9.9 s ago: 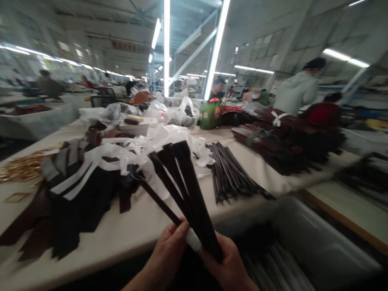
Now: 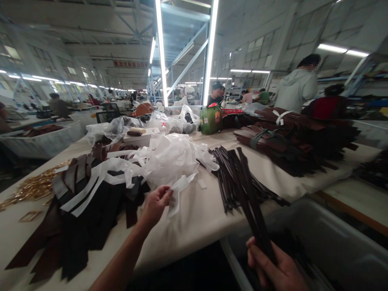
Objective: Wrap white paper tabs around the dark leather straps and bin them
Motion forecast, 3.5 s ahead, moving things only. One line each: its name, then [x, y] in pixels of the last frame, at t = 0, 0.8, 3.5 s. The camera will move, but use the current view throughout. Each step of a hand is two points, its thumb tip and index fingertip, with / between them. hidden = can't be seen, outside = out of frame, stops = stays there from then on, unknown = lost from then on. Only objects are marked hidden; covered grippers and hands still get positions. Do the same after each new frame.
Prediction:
bunch of dark leather straps: [253, 212] [211, 198] [308, 191]
white paper sleeve: [176, 194] [188, 194] [273, 238]
left hand: [171, 190]/[173, 191] [186, 207]/[186, 210] [214, 215]/[214, 222]
right hand: [246, 243]/[241, 248] [201, 206]/[202, 207] [277, 221]/[283, 221]

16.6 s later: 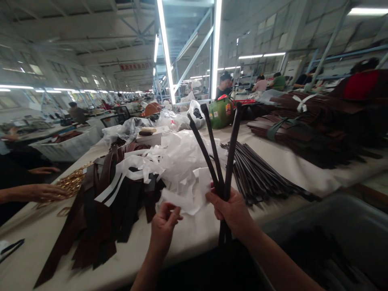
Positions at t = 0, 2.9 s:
bunch of dark leather straps: [222, 176] [227, 216]
white paper sleeve: [181, 201] [177, 223]
left hand: [178, 207]/[177, 210] [176, 225]/[188, 237]
right hand: [205, 192]/[208, 188] [224, 228]/[214, 244]

